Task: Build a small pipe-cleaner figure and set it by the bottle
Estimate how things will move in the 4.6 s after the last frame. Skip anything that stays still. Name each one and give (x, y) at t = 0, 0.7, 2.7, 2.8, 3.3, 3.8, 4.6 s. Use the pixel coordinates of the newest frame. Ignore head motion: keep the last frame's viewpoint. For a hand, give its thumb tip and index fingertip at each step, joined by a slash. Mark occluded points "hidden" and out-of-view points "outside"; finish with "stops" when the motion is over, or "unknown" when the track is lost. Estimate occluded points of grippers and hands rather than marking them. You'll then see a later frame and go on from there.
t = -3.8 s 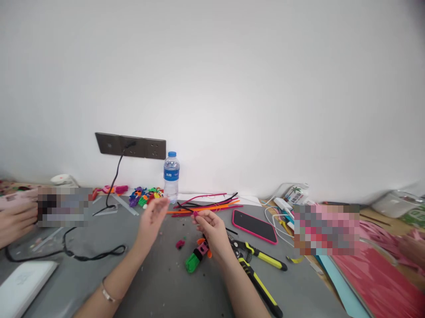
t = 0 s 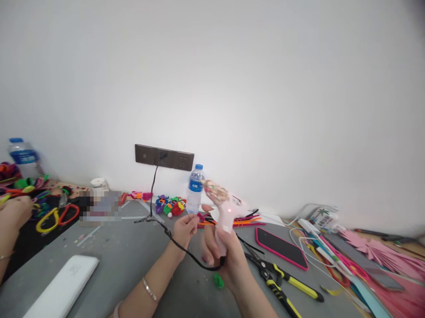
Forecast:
pink hot glue gun: (224, 205) (232, 238) (231, 239) (231, 239) (249, 234) (118, 199) (115, 244)
right hand: (217, 229)/(202, 221) (233, 246)/(219, 253) (231, 247)/(220, 259) (231, 247)/(220, 257) (254, 245)/(225, 239) (109, 220)/(117, 208) (186, 242)/(182, 230)

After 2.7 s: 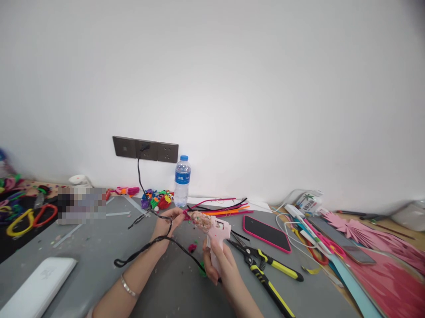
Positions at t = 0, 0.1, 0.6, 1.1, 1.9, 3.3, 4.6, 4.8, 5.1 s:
pink hot glue gun: (214, 231) (214, 231) (226, 226) (81, 197) (91, 243) stops
small magenta pipe-cleaner piece: (186, 215) (186, 215) (185, 213) (194, 219) hidden (193, 218) stops
left hand: (185, 213)/(183, 217) (186, 214)/(183, 218) (188, 213)/(183, 219) (191, 217)/(186, 225) (184, 211)/(181, 218) (193, 217)/(191, 221) (193, 221)/(192, 223) stops
right hand: (213, 239)/(204, 251) (213, 238)/(203, 249) (229, 237)/(203, 232) (65, 222)/(81, 208) (158, 240)/(155, 227) (200, 214)/(200, 219) (200, 218)/(199, 222) stops

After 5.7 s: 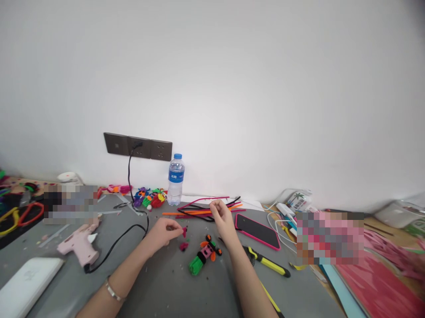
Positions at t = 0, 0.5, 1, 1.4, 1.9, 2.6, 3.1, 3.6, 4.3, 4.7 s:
pink hot glue gun: (80, 244) (80, 244) (80, 244) (80, 244) (80, 244) (80, 244) (80, 244) (77, 240) (118, 211) (187, 200)
green, pink and orange pipe-cleaner figure: (203, 256) (203, 256) (214, 246) (213, 248) (168, 203) (159, 200) (157, 200) (160, 199) (169, 206) (170, 203)
left hand: (186, 230)/(182, 235) (174, 224)/(174, 230) (200, 270)/(186, 261) (197, 259)/(195, 254) (178, 212)/(177, 213) (173, 208)/(163, 211) (172, 207)/(166, 210) (174, 208)/(168, 212) (180, 213)/(173, 216) unknown
right hand: (212, 204)/(212, 209) (213, 205)/(212, 210) (212, 204)/(213, 211) (226, 201)/(223, 206) (203, 207)/(201, 213) (142, 257)/(131, 252) (57, 276)/(66, 242) (92, 255)/(96, 226) (108, 238)/(118, 207) (187, 210)/(178, 213)

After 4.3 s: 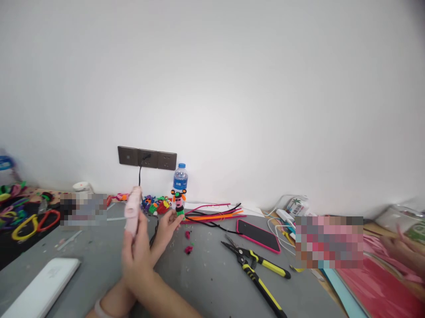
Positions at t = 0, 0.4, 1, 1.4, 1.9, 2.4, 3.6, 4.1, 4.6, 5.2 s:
pink hot glue gun: (133, 212) (192, 202) (203, 215) (202, 217) (201, 216) (201, 217) (199, 220) (203, 217) (207, 216) (209, 213)
right hand: (124, 236)/(132, 209) (193, 210)/(184, 214) (203, 217)/(196, 227) (202, 219)/(197, 232) (202, 220)/(198, 234) (201, 221)/(198, 236) (198, 223)/(197, 241) (202, 221)/(198, 231) (212, 218)/(205, 213) (211, 218)/(214, 209)

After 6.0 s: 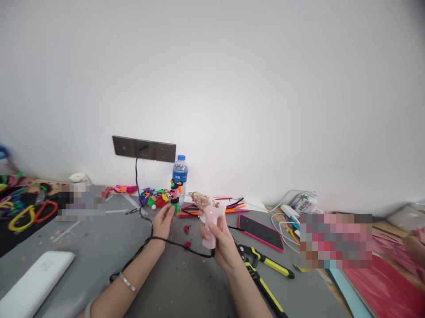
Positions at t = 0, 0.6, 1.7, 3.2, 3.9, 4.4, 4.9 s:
pink hot glue gun: (211, 212) (204, 216) (204, 216) (204, 217) (204, 217) (212, 212) (133, 206)
green, pink and orange pipe-cleaner figure: (175, 196) (175, 197) hidden (176, 196) (171, 193) (179, 199) (187, 205)
right hand: (210, 221)/(209, 208) (204, 221)/(204, 209) (203, 220)/(204, 211) (202, 222)/(203, 212) (202, 222)/(203, 212) (207, 218)/(209, 210) (117, 226)/(146, 185)

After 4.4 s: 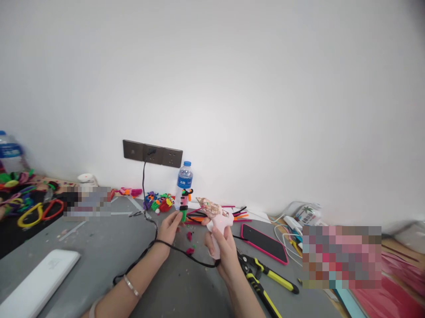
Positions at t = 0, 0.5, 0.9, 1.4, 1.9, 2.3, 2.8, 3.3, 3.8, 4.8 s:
pink hot glue gun: (218, 219) (143, 209) (95, 226) (102, 233) (105, 237) stops
green, pink and orange pipe-cleaner figure: (185, 204) (192, 211) (199, 217) (192, 210) (186, 204) (185, 204) (186, 206) (190, 210) (194, 214) (195, 214)
small magenta pipe-cleaner piece: (189, 236) (189, 236) (189, 236) (189, 236) (189, 236) (189, 236) (191, 234) (207, 219) (204, 219) (201, 218)
right hand: (213, 225)/(214, 217) (128, 227)/(156, 189) (89, 249)/(111, 203) (88, 267)/(100, 228) (198, 224)/(197, 233) (195, 231)/(193, 231) (194, 236)/(190, 229) (206, 221)/(207, 215) (204, 221)/(206, 216) (202, 224)/(204, 214)

